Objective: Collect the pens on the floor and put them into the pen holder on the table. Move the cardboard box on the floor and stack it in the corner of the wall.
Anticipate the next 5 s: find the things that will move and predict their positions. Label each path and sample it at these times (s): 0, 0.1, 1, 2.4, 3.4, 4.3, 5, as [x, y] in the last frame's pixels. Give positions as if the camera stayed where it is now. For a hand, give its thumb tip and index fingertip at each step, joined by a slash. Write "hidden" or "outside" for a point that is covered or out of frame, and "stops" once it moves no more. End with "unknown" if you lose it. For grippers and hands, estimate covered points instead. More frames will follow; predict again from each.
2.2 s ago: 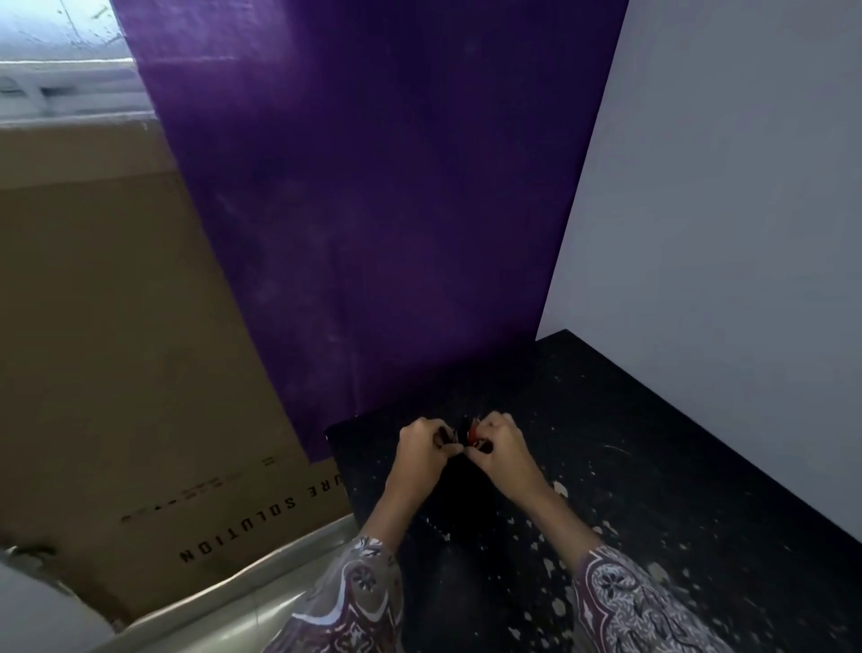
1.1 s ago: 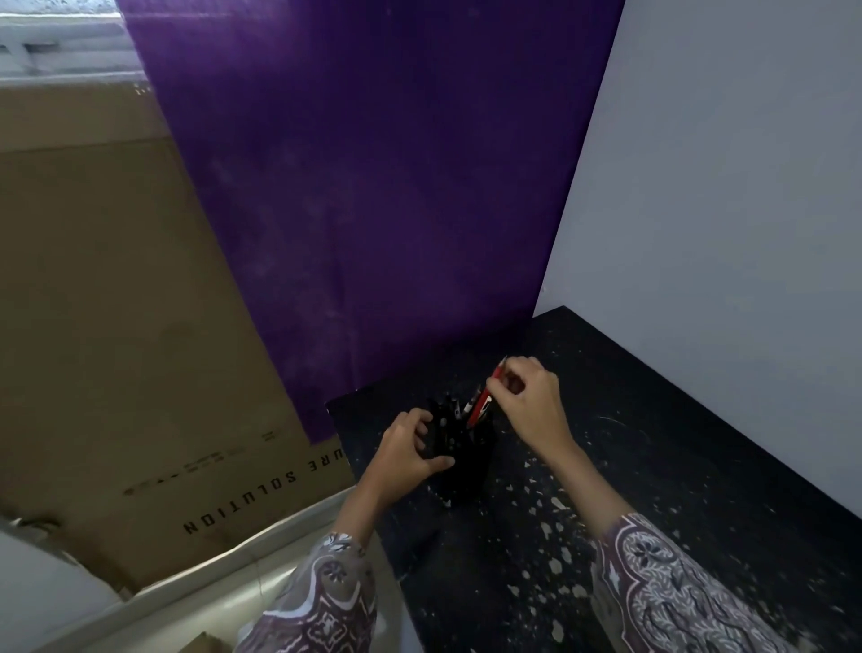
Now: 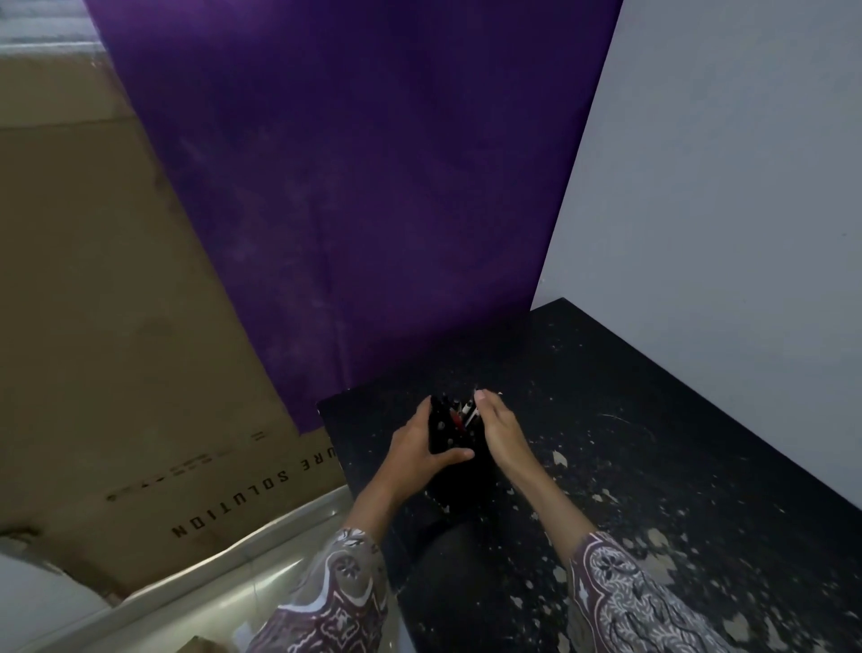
left hand: [475, 450]/[458, 398] [474, 446]/[457, 397] [398, 540]/[361, 470] unknown
right hand: [477, 393]/[477, 386] [469, 395]/[464, 382] [494, 474]/[493, 458] unknown

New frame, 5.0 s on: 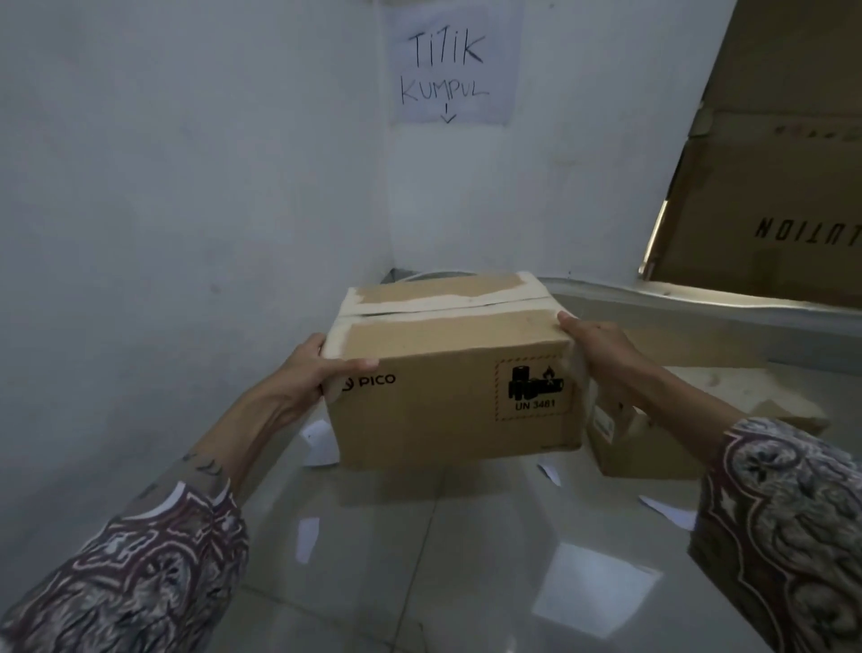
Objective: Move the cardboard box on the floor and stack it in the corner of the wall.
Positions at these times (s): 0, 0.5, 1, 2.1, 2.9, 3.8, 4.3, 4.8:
cardboard box with pale-edged top flaps: [455, 370] [444, 289] [441, 305] [438, 306] [437, 337] stops
cardboard box with one pale top flap: [700, 417] [700, 417] [700, 417] [700, 417] [700, 417] [669, 404] [665, 409] [666, 397]
left hand: [380, 373]/[358, 345] [375, 279]/[360, 258] [390, 308]/[380, 283] [384, 300]/[388, 305] [456, 302]/[450, 300] [651, 399]/[617, 387] [645, 399]/[617, 386] [603, 362]/[599, 359]
right hand: [557, 314]/[549, 335] [537, 258]/[528, 276] [505, 289]/[500, 297] [474, 318]/[489, 295] [526, 302]/[528, 295] [812, 418]/[836, 416] [808, 415]/[814, 418] [792, 372]/[790, 366]

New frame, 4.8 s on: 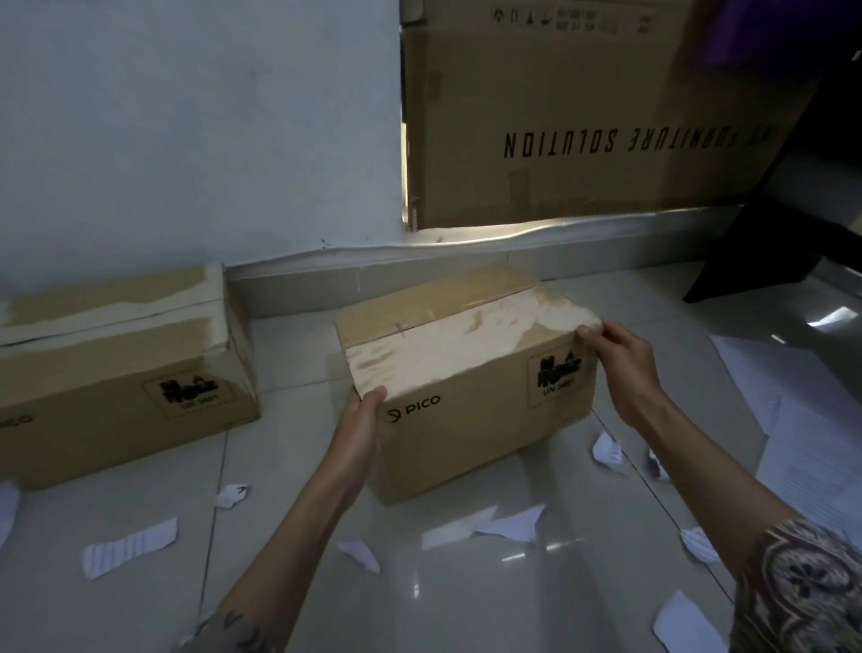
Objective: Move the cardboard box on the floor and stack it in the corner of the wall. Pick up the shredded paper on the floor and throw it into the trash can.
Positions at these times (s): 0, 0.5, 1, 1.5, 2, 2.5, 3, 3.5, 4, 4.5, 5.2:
cardboard box with one pale top flap: [469, 377] [329, 297] [134, 320] [93, 307] [78, 288] [63, 287] stops
long plain white paper scrap: [7, 512] [7, 512] [7, 512] [7, 512] [7, 512] [7, 512] [7, 512] [7, 512] outside outside outside
left hand: [378, 386]/[377, 374] [134, 287]/[172, 280] outside outside outside outside outside outside outside outside outside
right hand: [581, 327]/[577, 318] [448, 250]/[457, 244] [237, 268]/[236, 252] [180, 285]/[181, 232] [160, 267]/[154, 221] [154, 280]/[148, 213] [144, 450]/[145, 435] [7, 596]/[20, 569] outside outside [208, 498]/[207, 484]

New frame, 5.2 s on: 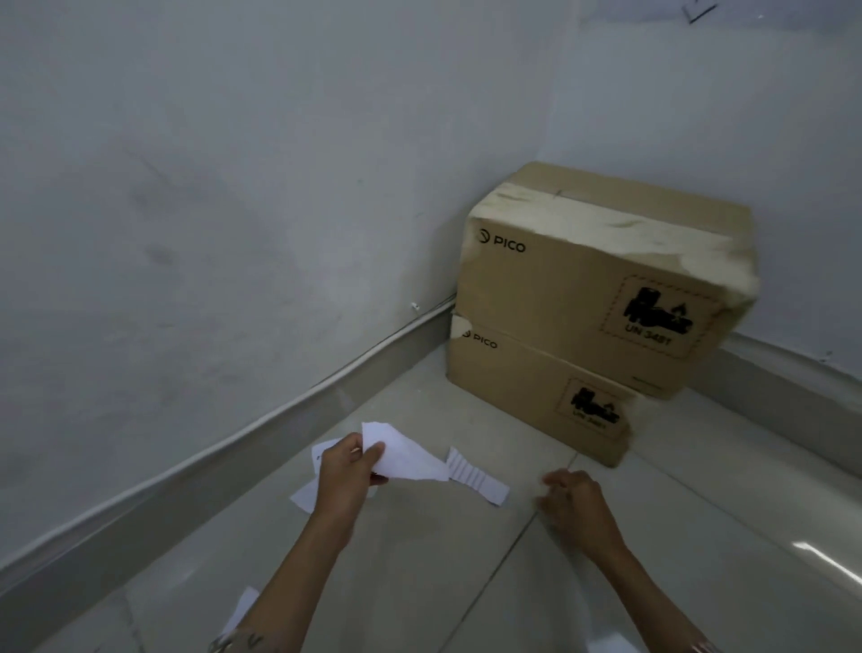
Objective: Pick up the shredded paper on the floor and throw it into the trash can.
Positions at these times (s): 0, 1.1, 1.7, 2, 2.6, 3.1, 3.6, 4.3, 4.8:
long plain white paper scrap: [401, 455] [387, 498] [356, 534] [338, 573] [285, 592] [269, 594] [269, 591] [291, 592] outside
paper scrap with printed lines: [477, 478] [461, 473] [372, 474] [331, 511] [258, 530] [237, 534] [240, 530] [290, 493] outside
small crumpled paper scrap: hidden hidden [379, 517] [340, 556] [274, 569] [253, 570] [253, 568] [285, 560] outside
angular white paper scraps: [308, 497] [308, 497] [308, 497] [308, 497] [318, 498] [355, 517] [345, 554] [338, 548] hidden
left hand: [378, 445]/[385, 450] [360, 486]/[368, 484] [335, 505]/[338, 508] [332, 505]/[336, 496] [267, 557]/[272, 535] [252, 552]/[250, 536] [255, 545]/[251, 531] [292, 527]/[299, 502] outside
right hand: [539, 500]/[542, 485] [488, 496]/[486, 489] [373, 504]/[383, 504] [334, 545]/[344, 542] [338, 488]/[347, 469] [358, 482]/[362, 482] [364, 539]/[366, 535] [375, 524]/[392, 546] outside

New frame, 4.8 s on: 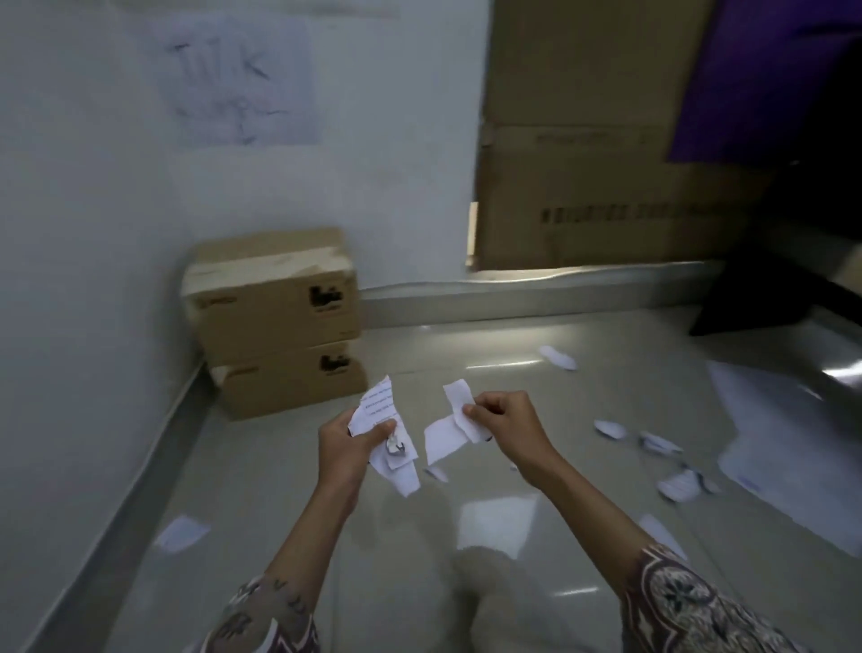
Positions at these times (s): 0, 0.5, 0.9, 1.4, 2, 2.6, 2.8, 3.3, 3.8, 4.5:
long plain white paper scrap: [400, 473] [685, 477] outside outside outside hidden hidden hidden hidden hidden
paper scrap with printed lines: [377, 407] [693, 400] outside outside hidden hidden hidden hidden hidden hidden
small crumpled paper scrap: [395, 446] [698, 452] outside outside outside hidden hidden hidden hidden hidden
angular white paper scraps: [455, 423] outside outside hidden hidden hidden hidden hidden hidden hidden
left hand: [391, 425]/[386, 409] [703, 430]/[703, 416] outside outside outside outside outside [507, 391]/[507, 404] [257, 498]/[257, 508] [196, 604]/[201, 605]
right hand: [466, 408]/[473, 428] outside outside unknown

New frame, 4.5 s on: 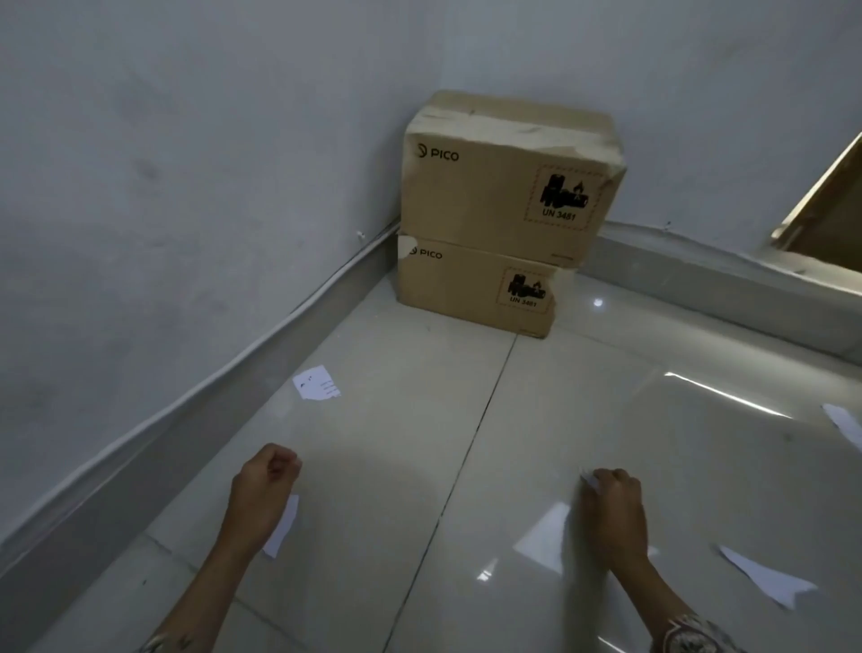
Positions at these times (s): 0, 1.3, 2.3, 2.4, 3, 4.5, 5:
squarish paper scrap with pen marks: [315, 384] [304, 382] [303, 390] [302, 397] [385, 395] hidden hidden
narrow white paper scrap: [282, 526] [277, 505] [270, 504] [260, 497] [325, 421] hidden hidden
left hand: [294, 463]/[297, 467] [284, 507]/[272, 486] [280, 500]/[262, 501] [270, 494]/[253, 500] [326, 415]/[324, 380] unknown
right hand: [593, 490]/[591, 486] [315, 382]/[318, 380] [318, 380]/[317, 387] [315, 390]/[316, 395] [382, 385]/[389, 385] unknown

